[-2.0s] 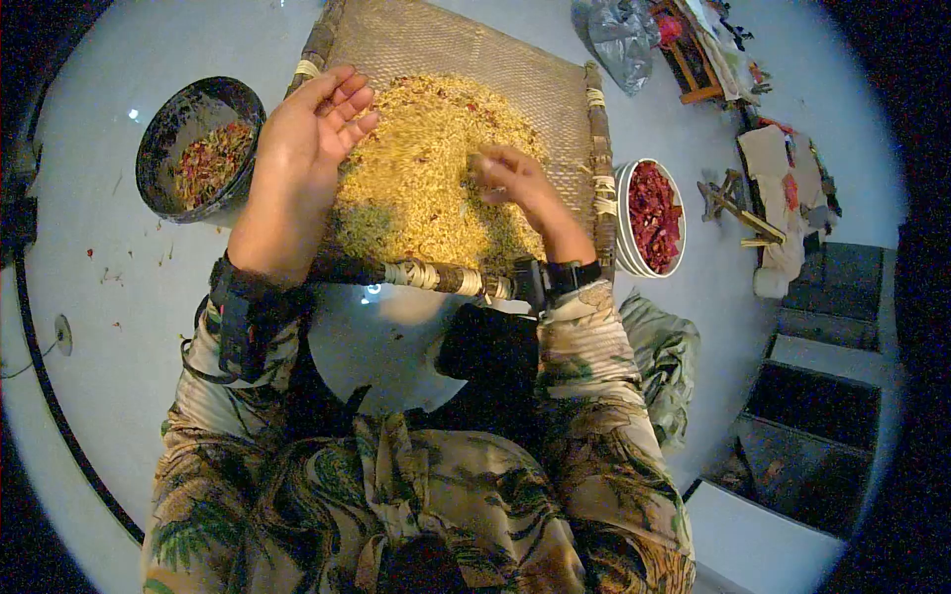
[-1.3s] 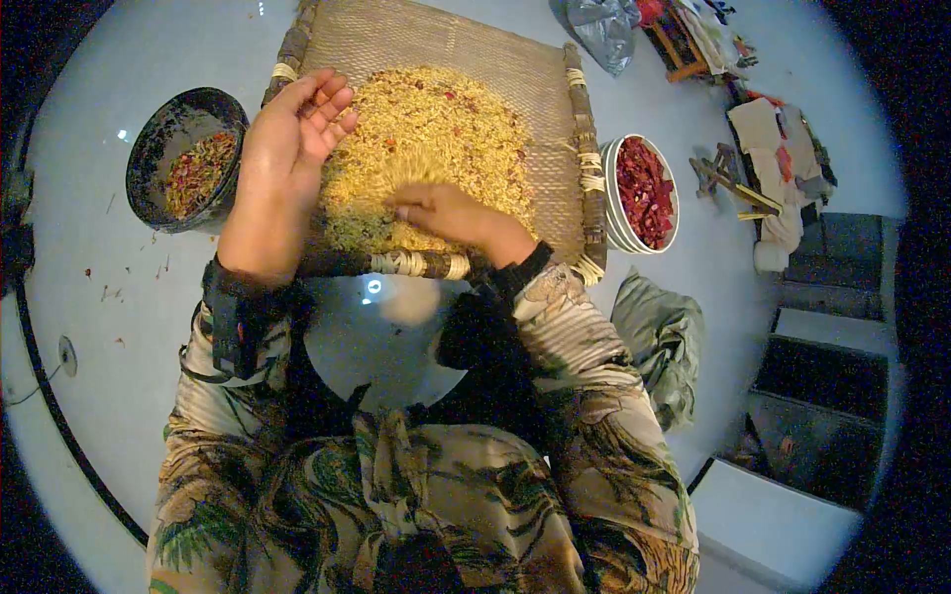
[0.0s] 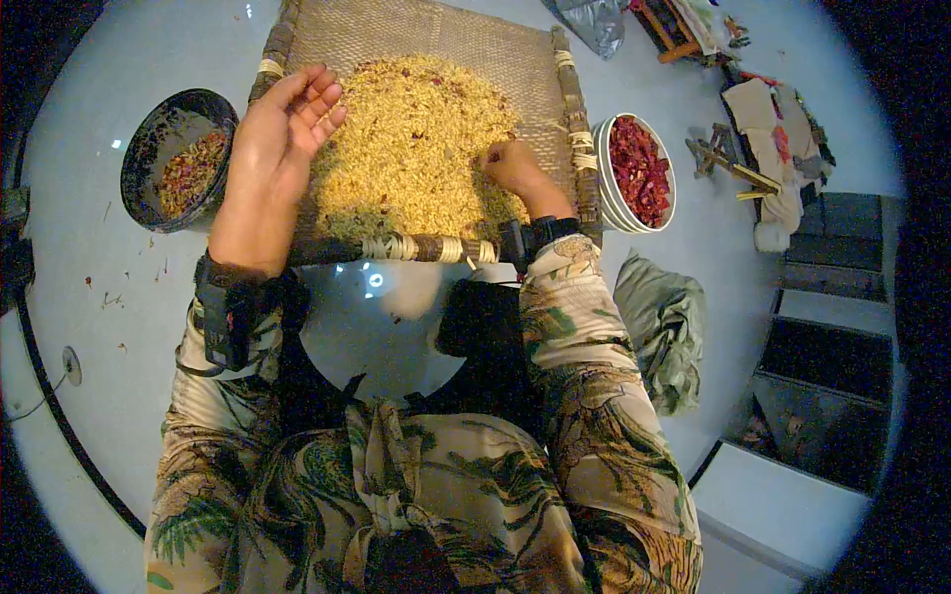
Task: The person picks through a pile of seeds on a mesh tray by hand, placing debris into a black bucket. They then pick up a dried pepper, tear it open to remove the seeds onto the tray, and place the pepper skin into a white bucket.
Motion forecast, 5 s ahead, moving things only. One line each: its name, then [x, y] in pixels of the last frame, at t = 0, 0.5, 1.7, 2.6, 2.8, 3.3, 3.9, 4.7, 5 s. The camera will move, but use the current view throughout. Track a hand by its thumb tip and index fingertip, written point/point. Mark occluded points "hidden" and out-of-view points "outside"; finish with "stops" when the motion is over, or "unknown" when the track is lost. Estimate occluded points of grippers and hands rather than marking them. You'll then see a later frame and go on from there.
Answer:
pile of yellow pepper seeds: [416, 148] [416, 148] [416, 148] [416, 148] [416, 148] [420, 146] [432, 150] [438, 146] [420, 148]
left hand: [300, 76]/[319, 72] [308, 82]/[326, 77] [407, 133]/[405, 135] [199, 139]/[200, 144] [164, 164]/[161, 168] [284, 77]/[289, 75] [374, 94]/[377, 90] [361, 73]/[364, 70] [352, 72]/[355, 70]
right hand: [479, 163]/[486, 165] [448, 159]/[457, 154] [443, 138]/[433, 128] [476, 222]/[486, 211] [471, 222]/[481, 209] [460, 232]/[464, 216] [423, 188]/[432, 183] [377, 221]/[360, 198] [430, 138]/[431, 113]

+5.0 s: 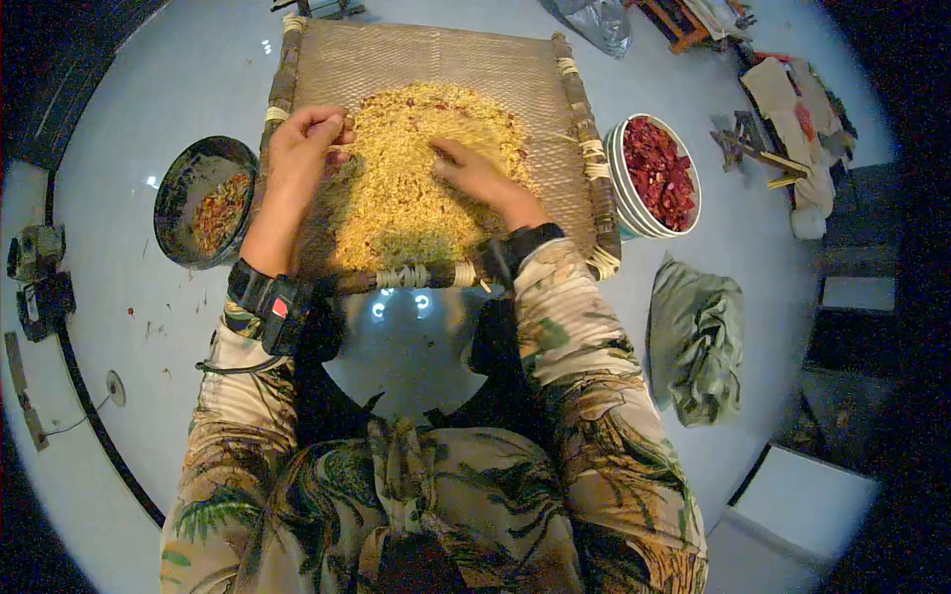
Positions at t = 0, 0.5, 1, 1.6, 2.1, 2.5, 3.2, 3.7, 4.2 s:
left hand: [338, 118]/[343, 115] [327, 108]/[333, 105] [330, 113]/[335, 110] [341, 109]/[346, 109] [346, 110]/[354, 107] [344, 111]/[353, 110] [372, 124]/[374, 125] [384, 128]/[389, 131] [382, 129]/[387, 130]
right hand: [434, 166]/[433, 141] [430, 248]/[426, 243] [485, 162]/[489, 157] [467, 157]/[482, 160] [424, 192]/[417, 170] [428, 206]/[424, 200] [472, 135]/[467, 131] [476, 132]/[471, 127] [451, 179]/[447, 161]

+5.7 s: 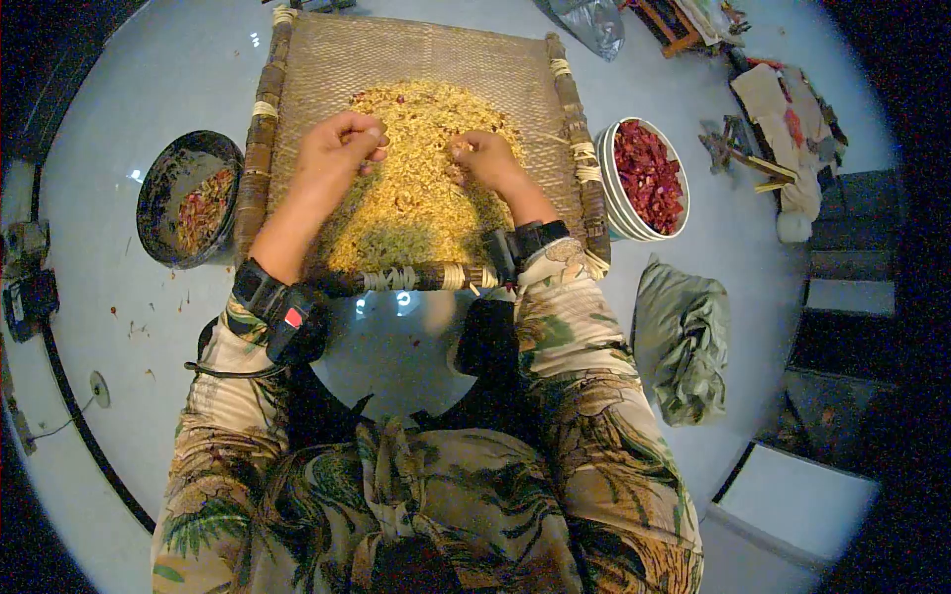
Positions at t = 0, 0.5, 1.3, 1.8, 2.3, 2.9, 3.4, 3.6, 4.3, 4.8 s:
small green leaf scrap: hidden hidden [446, 152] [441, 150] [425, 154] [404, 143] [391, 140] [388, 140] [405, 150] [414, 159]
small red pepper fragment: hidden hidden hidden hidden hidden hidden hidden hidden [454, 144] [434, 158]
left hand: [377, 132]/[380, 130] [379, 132]/[384, 131] [389, 142]/[392, 142] [407, 160]/[407, 160] [418, 148]/[420, 159] [395, 142]/[401, 140] [386, 143]/[390, 140] [384, 141]/[388, 140] [401, 151]/[407, 145] [413, 148]/[416, 151]
right hand: [450, 153]/[453, 147] [464, 127]/[456, 118] [455, 149]/[449, 156] [446, 153]/[443, 154] [433, 149]/[425, 147] [463, 205]/[470, 202] [441, 225]/[452, 218] [448, 179]/[451, 186] [457, 151]/[456, 152] [437, 165]/[440, 166]

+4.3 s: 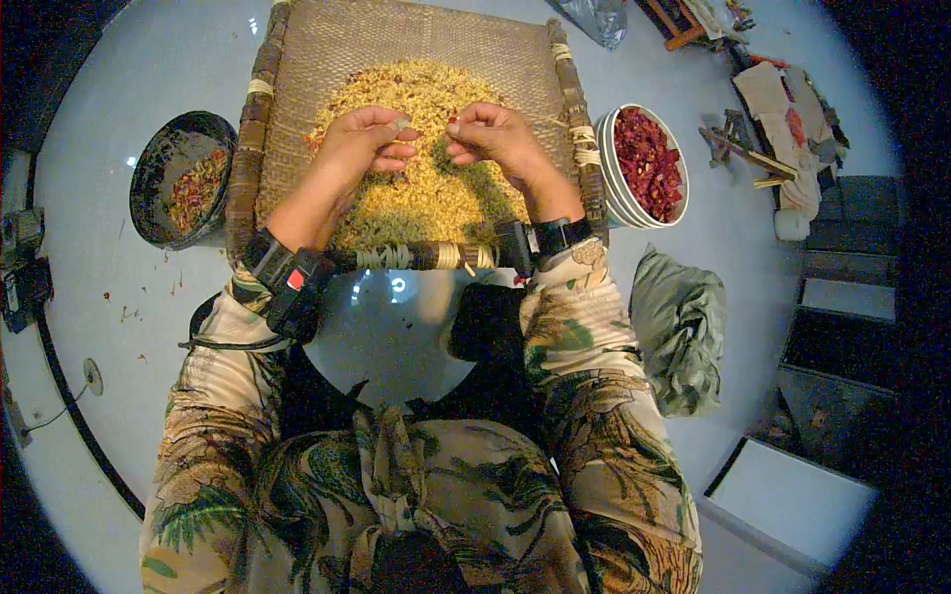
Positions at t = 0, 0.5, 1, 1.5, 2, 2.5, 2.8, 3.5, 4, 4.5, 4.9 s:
pile of yellow pepper seeds: [416, 156] [416, 156] [416, 156] [416, 156] [416, 156] [423, 143] [430, 136] [419, 139] stops
small red pepper fragment: [452, 120] [431, 134] [418, 145] hidden hidden hidden hidden hidden hidden hidden hidden
left hand: [397, 126]/[404, 121] [410, 122]/[413, 126] [413, 135]/[407, 140] [386, 113]/[389, 120] [376, 111]/[384, 114] [379, 103]/[391, 108] [380, 105]/[392, 108] [356, 92]/[370, 97] stops
right hand: [454, 127]/[454, 129] [434, 140]/[437, 141] [429, 155]/[434, 156] [489, 128]/[492, 128] [528, 126]/[531, 118] [485, 104]/[497, 96] [425, 107]/[433, 83] [453, 83]/[449, 73] [476, 74]/[469, 72] [456, 123]/[455, 114] [463, 100]/[462, 107]

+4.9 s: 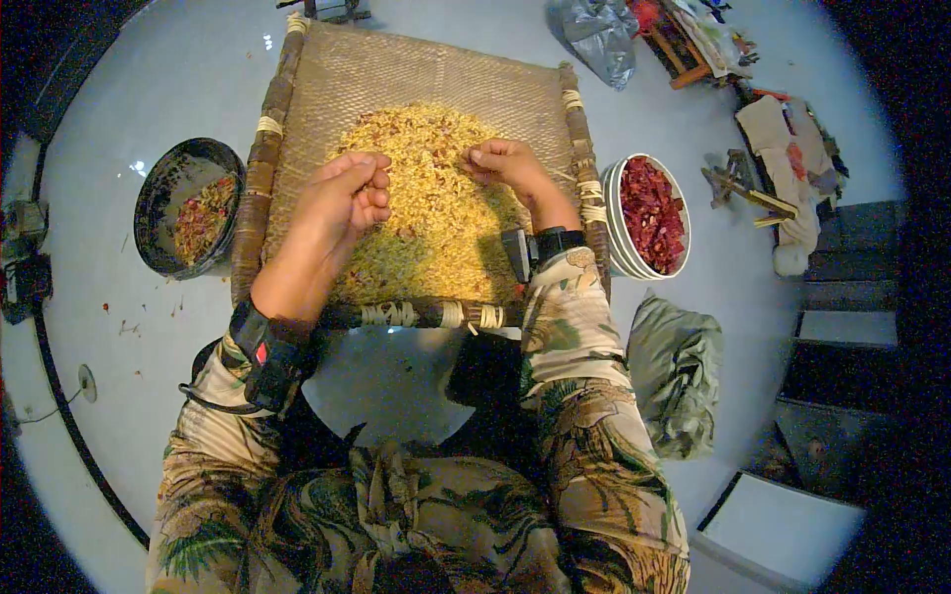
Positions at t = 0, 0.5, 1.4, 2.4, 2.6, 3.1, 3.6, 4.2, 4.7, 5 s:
pile of yellow pepper seeds: [428, 203] [428, 203] [428, 203] [410, 204] stops
left hand: [374, 158]/[383, 162] [374, 163]/[388, 166] [381, 161]/[393, 164] [315, 128]/[332, 127] [313, 130]/[328, 129] [314, 125]/[328, 127] [306, 132]/[323, 132] [319, 135]/[335, 134] [324, 129]/[340, 128] [331, 134]/[346, 132]
right hand: [474, 154]/[472, 161] [526, 152]/[523, 157] [492, 152]/[490, 150] [415, 169]/[424, 135] [408, 167]/[415, 144] [373, 224]/[365, 190] [458, 177]/[456, 160] [412, 157]/[408, 140] [454, 129]/[457, 129] [454, 140]/[452, 131]

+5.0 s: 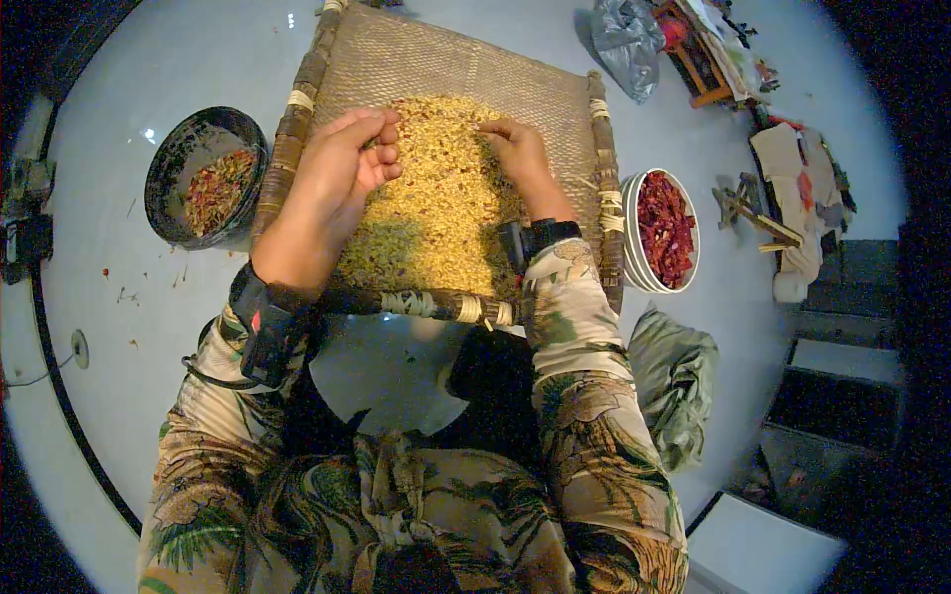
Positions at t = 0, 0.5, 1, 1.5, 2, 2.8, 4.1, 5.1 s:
small green leaf scrap: hidden hidden hidden hidden [394, 168] [393, 152] [350, 143] [349, 143]
thin dried pepper stem: hidden hidden [481, 124] [442, 125] [400, 154] hidden hidden hidden
left hand: [379, 115]/[394, 115] [379, 117]/[395, 121] [394, 124]/[407, 129] [395, 136]/[413, 144] [384, 132]/[415, 143] [401, 124]/[416, 132] [353, 112]/[370, 118] [350, 113]/[371, 117]
right hand: [487, 136]/[486, 127] [465, 144]/[463, 136] [487, 110]/[475, 110] [454, 117]/[441, 107] [463, 109]/[451, 104] [504, 136]/[506, 124] [471, 131]/[463, 119] [467, 149]/[466, 145]

